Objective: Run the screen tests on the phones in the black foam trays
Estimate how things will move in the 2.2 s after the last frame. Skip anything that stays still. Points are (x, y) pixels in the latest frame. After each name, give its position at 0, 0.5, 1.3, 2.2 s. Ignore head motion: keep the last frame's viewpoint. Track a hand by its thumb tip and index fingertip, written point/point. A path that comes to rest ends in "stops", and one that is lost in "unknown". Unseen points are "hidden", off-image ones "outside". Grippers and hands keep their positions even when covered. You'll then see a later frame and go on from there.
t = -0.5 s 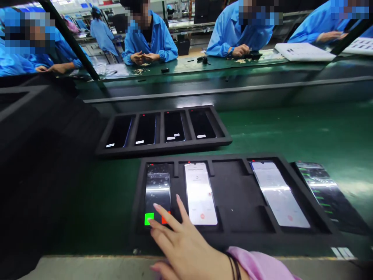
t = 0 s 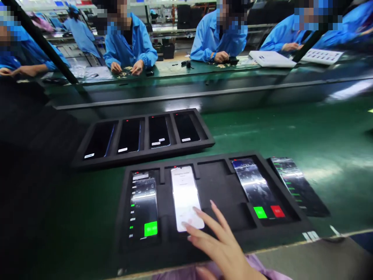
right hand: (198, 267)/(190, 242) (287, 237)/(278, 219) (233, 243)/(221, 226) (250, 242)/(238, 224)

